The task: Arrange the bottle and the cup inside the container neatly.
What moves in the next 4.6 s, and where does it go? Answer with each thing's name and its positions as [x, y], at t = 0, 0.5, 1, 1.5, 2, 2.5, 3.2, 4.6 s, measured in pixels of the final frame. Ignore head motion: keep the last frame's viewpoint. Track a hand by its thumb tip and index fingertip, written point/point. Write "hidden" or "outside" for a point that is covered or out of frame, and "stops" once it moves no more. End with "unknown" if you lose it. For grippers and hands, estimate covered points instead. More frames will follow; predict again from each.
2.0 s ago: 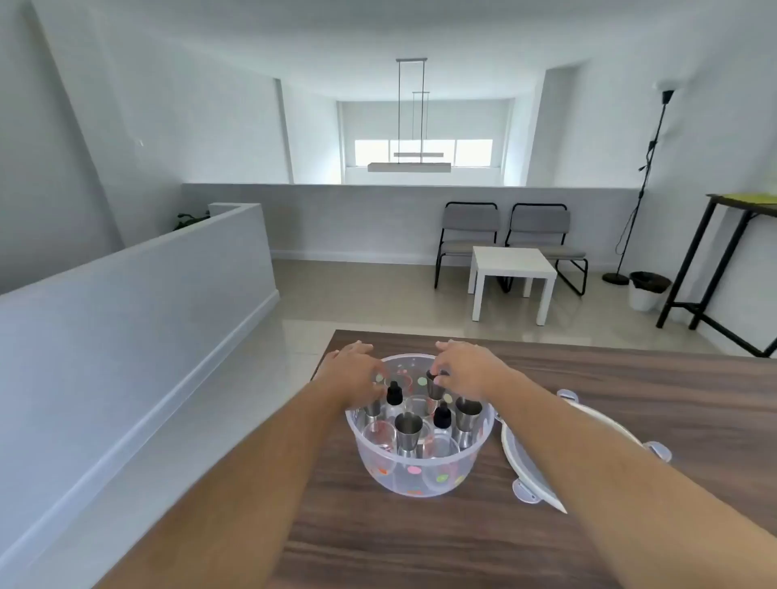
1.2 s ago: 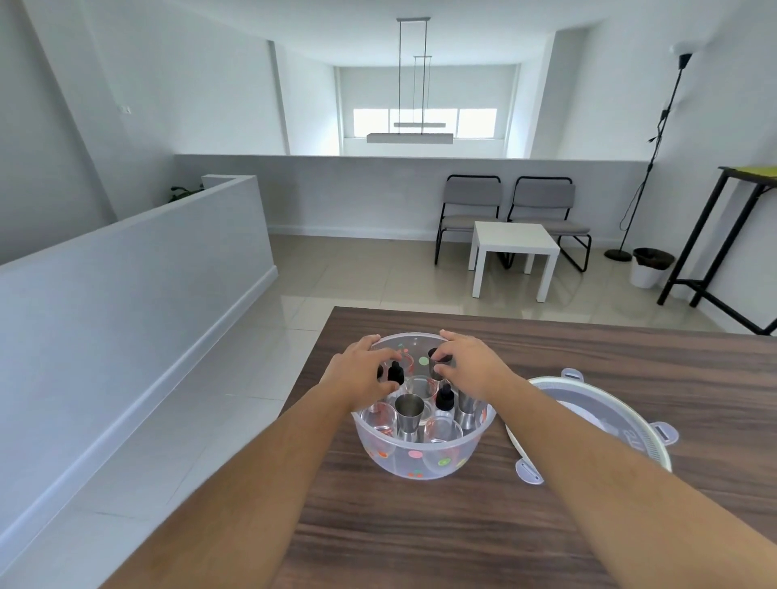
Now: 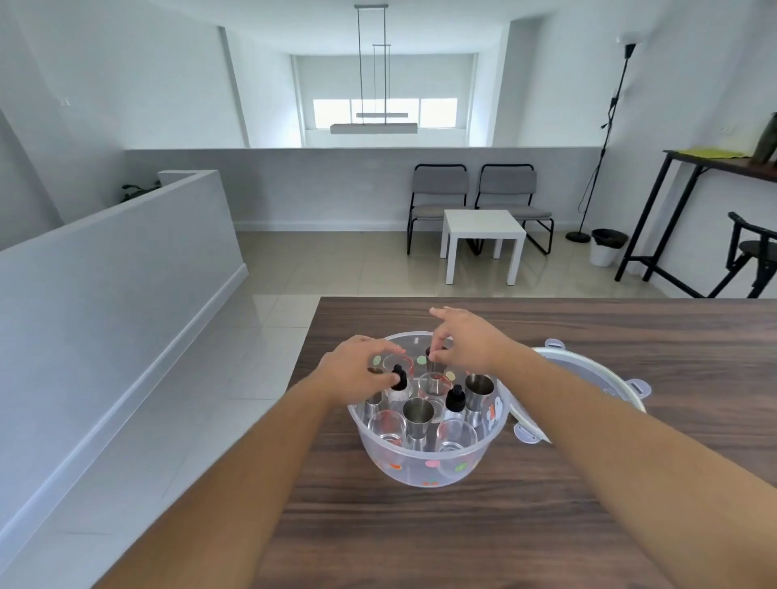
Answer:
clear bottle with black cap: [398, 390] [398, 390] [409, 379] [413, 395] [432, 410] [432, 410] [438, 414] [450, 414]
steel jigger cup: [375, 401] [375, 401] [375, 401] [388, 393] [391, 400] [392, 405] [422, 402] [428, 404]
left hand: [397, 373]/[404, 349] [395, 372]/[406, 366] [390, 379]/[394, 364] [380, 390]/[382, 383] [383, 397]/[386, 390] [384, 399]/[391, 395] [408, 403]/[416, 398] [389, 380]/[385, 371]
right hand: [427, 355]/[427, 359] [423, 361]/[423, 361] [407, 360]/[405, 360] [411, 381]/[408, 381] [417, 376]/[427, 382] [416, 389]/[426, 387] [437, 404]/[431, 397] [420, 386]/[420, 384]

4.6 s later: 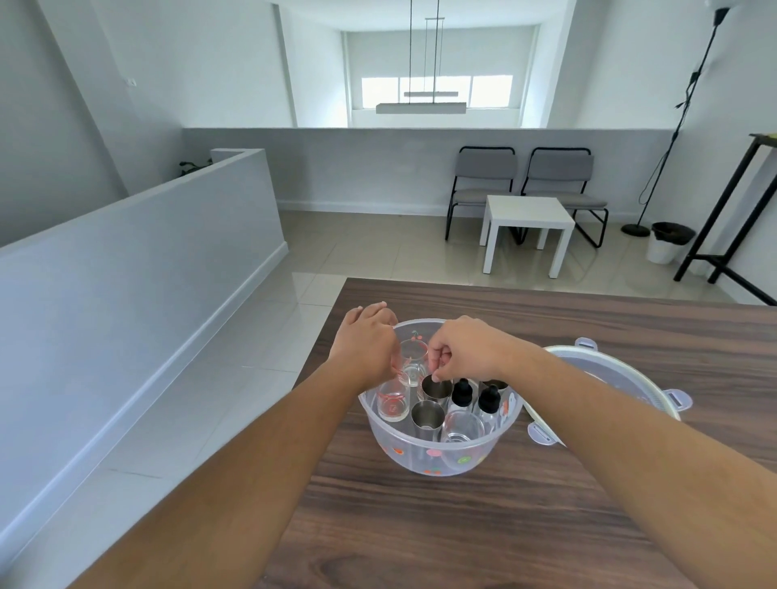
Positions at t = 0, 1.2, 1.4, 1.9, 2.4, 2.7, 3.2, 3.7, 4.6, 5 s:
clear bottle with black cap: [460, 404] [460, 404] [460, 404] [460, 404] [460, 404] [460, 404] [460, 404] [460, 404] [464, 399] [436, 400]
steel jigger cup: [436, 393] [436, 392] [436, 392] [436, 392] [436, 391] [442, 383] [454, 362] [455, 356] stops
steel jigger cup: [427, 425] [427, 425] [427, 425] [427, 425] [427, 425] [427, 425] [427, 425] [427, 425] [426, 426] [405, 430]
steel jigger cup: hidden hidden [454, 370] [458, 357] [455, 357] [472, 362] [477, 364] [476, 364] hidden hidden
left hand: [401, 365]/[399, 357] [396, 368]/[397, 360] [396, 362]/[397, 359] [405, 355]/[416, 346] [427, 390]/[434, 386] [436, 372]/[440, 373] [454, 349]/[453, 356] [452, 347]/[456, 347] [429, 402]/[427, 398] [412, 405]/[409, 401]
right hand: [431, 375]/[431, 372] [442, 359]/[439, 363] [442, 351]/[438, 356] [455, 334]/[446, 332] [464, 347]/[459, 350] [482, 354]/[482, 361] [482, 358]/[483, 361] [479, 349]/[479, 354] [458, 382]/[455, 374] [423, 379]/[421, 372]

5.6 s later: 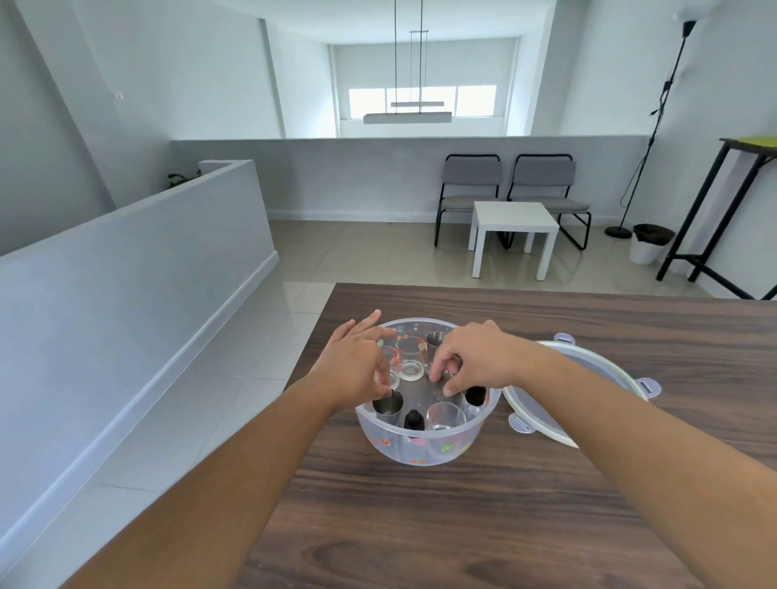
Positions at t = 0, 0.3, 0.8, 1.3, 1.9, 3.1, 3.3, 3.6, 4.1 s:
steel jigger cup: [388, 410] [386, 411] [387, 407] [411, 400] [427, 400] [425, 368] stops
small measuring glass with red print: [444, 421] [445, 413] [411, 383] [408, 387] [405, 393] stops
left hand: [395, 387]/[391, 385] [392, 388]/[387, 387] [396, 382]/[396, 378] [418, 379]/[412, 376] [411, 379]/[410, 374] [401, 383]/[401, 375] [406, 383]/[405, 370] [429, 360]/[431, 346] [430, 361]/[428, 362]
right hand: [437, 391]/[428, 380] [435, 389]/[440, 391] [403, 353]/[408, 357] [426, 382]/[423, 375] [434, 395]/[433, 392] [431, 362]/[426, 355] [430, 358]/[423, 353] [454, 335]/[465, 340] [450, 347]/[456, 353]

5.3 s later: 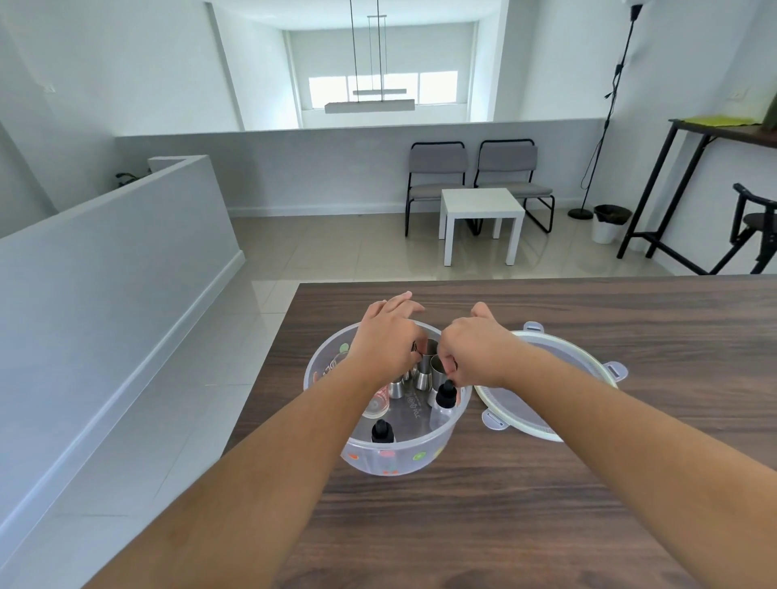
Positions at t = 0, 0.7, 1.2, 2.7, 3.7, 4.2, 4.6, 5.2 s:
clear bottle with black cap: [382, 442] [382, 442] [383, 434] [401, 391] stops
clear bottle with black cap: [443, 407] [442, 408] [439, 408] [417, 382] stops
steel jigger cup: [441, 374] [430, 391] [430, 391] [430, 391] [430, 391] [430, 391] [430, 391] [438, 383]
left hand: [421, 349]/[425, 351] [382, 409]/[385, 395] [391, 412]/[390, 400] [410, 382]/[405, 361] [377, 388]/[376, 353] [343, 396]/[342, 384] [355, 382]/[352, 369] [389, 354]/[392, 357]
right hand: [459, 359]/[461, 370] [436, 383]/[443, 373] [434, 377]/[437, 376] [409, 364]/[408, 349] [413, 359]/[424, 352] [384, 372]/[382, 382] [380, 358]/[382, 356] [442, 370]/[451, 369]

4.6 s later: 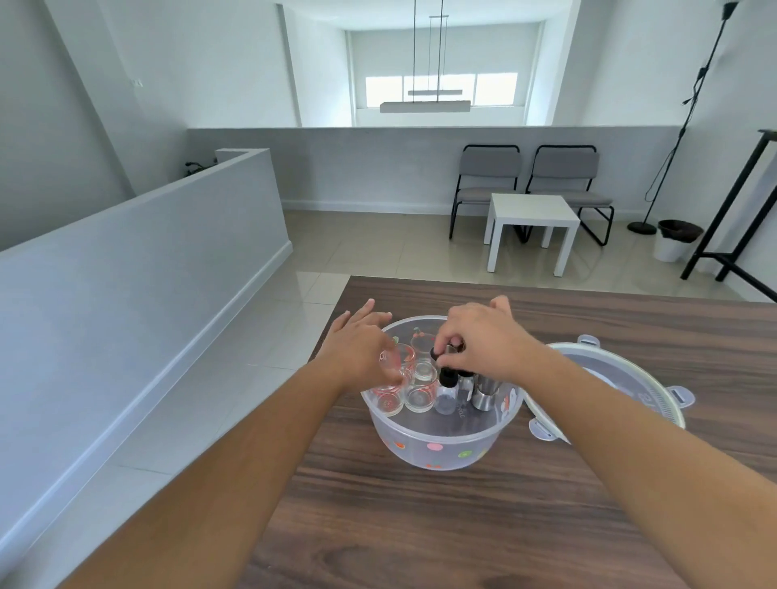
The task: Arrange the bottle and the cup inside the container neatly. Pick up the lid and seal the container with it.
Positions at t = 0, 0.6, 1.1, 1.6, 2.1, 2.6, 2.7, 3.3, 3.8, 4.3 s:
round clip-on plastic lid: [602, 397] [602, 397] [602, 397] [602, 397] [602, 397] [628, 414] [642, 411] [603, 285] [447, 338] [439, 364]
left hand: [406, 375]/[402, 362] [439, 352]/[441, 355] [454, 381]/[449, 367] [496, 364]/[502, 344] [613, 479]/[611, 424] [603, 471]/[604, 450] [608, 447]/[609, 440] [516, 282]/[517, 274] [383, 326]/[374, 338] [382, 352]/[368, 353]
right hand: [432, 354]/[434, 352] [493, 373]/[502, 372] [490, 374]/[493, 375] [549, 361]/[551, 367] [638, 478]/[632, 445] [670, 471]/[666, 468] [691, 455]/[681, 455] [659, 342]/[753, 310] [519, 337]/[547, 319] [507, 365]/[522, 356]

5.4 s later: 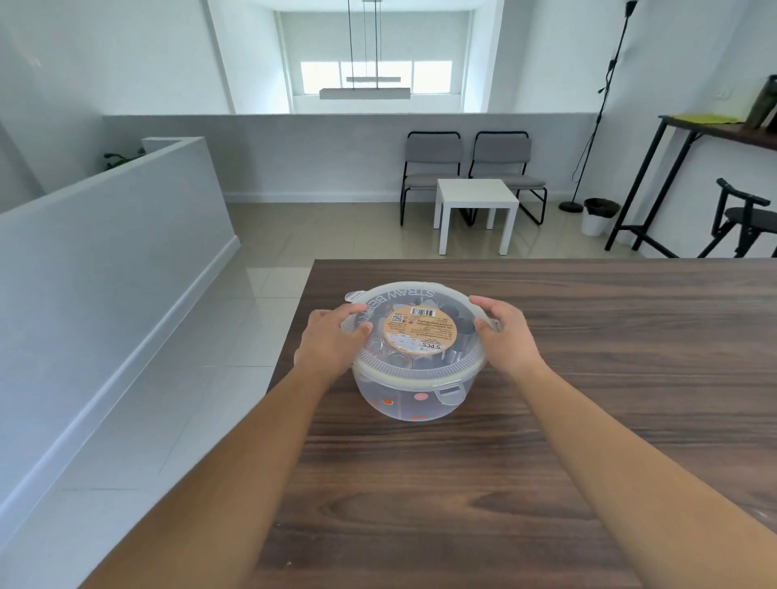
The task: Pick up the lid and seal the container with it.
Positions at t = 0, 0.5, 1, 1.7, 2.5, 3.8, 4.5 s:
left hand: [365, 319]/[369, 306] [366, 339]/[381, 322] [374, 373]/[390, 334] [375, 378]/[380, 334] [385, 338]/[382, 314] [406, 368]/[402, 341] [386, 377]/[386, 336]
right hand: [478, 319]/[468, 299] [435, 341]/[420, 332] [468, 389]/[446, 347] [463, 387]/[449, 342] [405, 398]/[406, 359] [491, 362]/[462, 335] [477, 380]/[461, 346]

